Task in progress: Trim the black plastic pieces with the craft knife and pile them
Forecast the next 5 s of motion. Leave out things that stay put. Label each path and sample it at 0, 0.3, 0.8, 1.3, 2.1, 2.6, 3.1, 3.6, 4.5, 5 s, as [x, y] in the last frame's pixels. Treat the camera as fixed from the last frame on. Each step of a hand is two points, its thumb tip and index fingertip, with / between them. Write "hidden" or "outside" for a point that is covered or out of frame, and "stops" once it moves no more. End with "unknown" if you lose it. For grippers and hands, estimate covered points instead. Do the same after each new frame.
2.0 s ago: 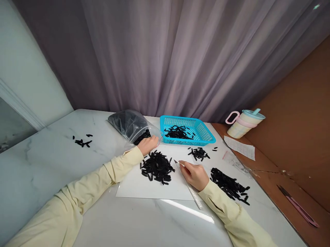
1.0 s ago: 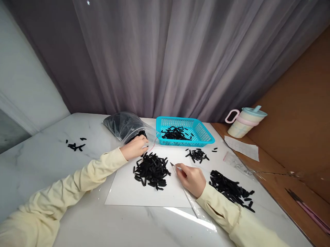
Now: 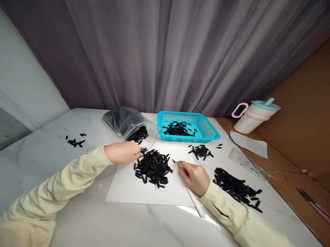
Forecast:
handful of black plastic pieces: hidden hidden hidden hidden hidden [152, 151] [154, 159] [152, 161] hidden hidden
left hand: [142, 153]/[133, 159] [146, 150]/[139, 156] [141, 146]/[143, 148] [153, 160]/[156, 156] [171, 152]/[159, 160] [160, 142]/[154, 145] [164, 147]/[159, 151] [166, 149]/[162, 158] [167, 174]/[160, 186] [166, 172]/[158, 184]
right hand: [181, 166]/[178, 165] [180, 166]/[177, 165] [181, 166]/[178, 166] [180, 166]/[177, 166] [180, 166]/[180, 167] [146, 165]/[157, 157] [155, 163]/[159, 167] [167, 168]/[164, 178] [168, 181]/[166, 188] [169, 180]/[166, 179]

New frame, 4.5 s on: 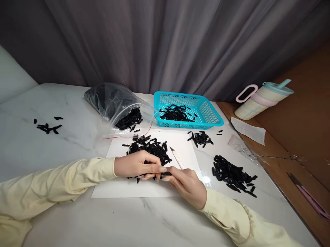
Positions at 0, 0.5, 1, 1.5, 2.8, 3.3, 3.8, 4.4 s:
left hand: [166, 168]/[157, 179] [164, 165]/[154, 178] [164, 164]/[155, 179] [163, 161]/[150, 177] [163, 163]/[150, 178] [163, 161]/[150, 178] [164, 163]/[150, 179] [163, 163]/[151, 182]
right hand: [167, 175]/[164, 181] [168, 174]/[164, 171] [169, 173]/[164, 173] [169, 172]/[163, 167] stops

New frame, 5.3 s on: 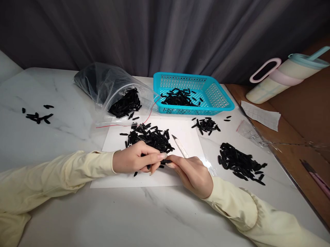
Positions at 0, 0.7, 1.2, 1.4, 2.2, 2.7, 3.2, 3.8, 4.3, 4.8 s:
small black plastic piece: [166, 161] [165, 163] [165, 163] [165, 163] [162, 157] [161, 152] [168, 154] [171, 154] [169, 160] [168, 159]
left hand: [165, 155]/[150, 174] [166, 154]/[151, 174] [166, 154]/[150, 173] [166, 155]/[150, 174] [157, 125]/[157, 139] [167, 142]/[162, 149] [167, 147]/[165, 158] [169, 165]/[166, 175] [167, 155]/[164, 170] [167, 155]/[158, 168]
right hand: [172, 163]/[167, 162] [171, 164]/[168, 166] [171, 166]/[167, 165] [170, 166]/[166, 166] [151, 141]/[150, 139] [165, 156]/[168, 161] [170, 158]/[176, 156] [175, 154]/[179, 150] [170, 163]/[182, 170] [171, 162]/[167, 160]

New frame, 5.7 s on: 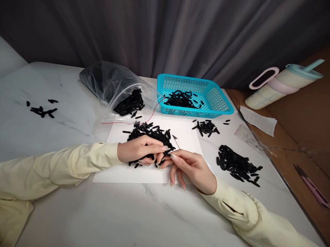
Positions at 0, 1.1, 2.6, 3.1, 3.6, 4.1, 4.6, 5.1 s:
left hand: [169, 148]/[157, 162] [169, 150]/[157, 163] [169, 149]/[158, 161] [169, 147]/[159, 160] [169, 148]/[160, 160] [168, 150]/[164, 160] [170, 152]/[165, 157] [172, 154]/[164, 161]
right hand: [172, 156]/[166, 161] [172, 156]/[166, 160] [174, 156]/[168, 162] [175, 158]/[169, 158] [175, 161]/[168, 157] [176, 160]/[170, 156] [176, 156]/[175, 152] [171, 161]/[167, 149]

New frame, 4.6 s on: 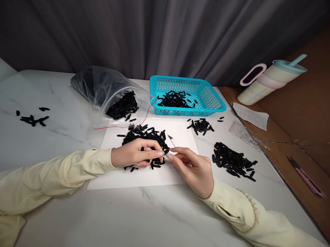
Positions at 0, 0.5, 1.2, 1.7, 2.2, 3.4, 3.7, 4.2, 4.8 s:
craft knife with long white wrapped handle: [174, 144] [174, 144] [174, 144] [190, 151] [229, 139] [235, 163] [232, 159] [229, 148] [226, 135]
left hand: [164, 153]/[160, 159] [166, 155]/[160, 163] [165, 153]/[158, 166] [165, 154]/[158, 167] [163, 157]/[157, 168] [165, 160]/[158, 166] [165, 160]/[158, 166] [164, 158]/[158, 167] [164, 155]/[157, 167]
right hand: [171, 157]/[170, 153] [166, 163]/[162, 150] [182, 151]/[181, 139] [195, 147]/[184, 140] [204, 134]/[199, 149] [179, 163]/[192, 170] [179, 160]/[194, 167] [178, 157]/[194, 164] [176, 151]/[193, 156]

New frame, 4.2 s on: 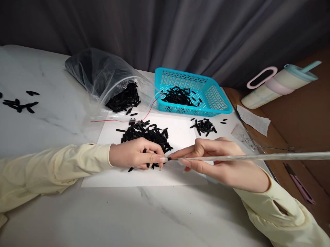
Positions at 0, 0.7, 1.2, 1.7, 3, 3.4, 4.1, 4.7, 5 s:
craft knife with long white wrapped handle: [247, 157] [245, 142] [249, 144] [237, 139] [248, 149] [244, 140] [214, 136] [208, 135] [206, 136]
small black plastic piece: [169, 158] [169, 157] [169, 156] [168, 156] [168, 152] [168, 152] [166, 153] [166, 156] [164, 158]
left hand: [168, 160]/[159, 168] [168, 155]/[158, 168] [169, 154]/[158, 167] [167, 154]/[157, 167] [166, 147]/[155, 161] [167, 150]/[156, 163] [168, 149]/[156, 163] [163, 154]/[148, 165] [163, 156]/[149, 167]
right hand: [185, 161]/[202, 169] [183, 153]/[201, 160] [182, 155]/[200, 160] [181, 151]/[203, 157] [177, 150]/[189, 160] [181, 150]/[202, 159] [173, 151]/[192, 154] [174, 151]/[191, 153] [171, 152]/[190, 154]

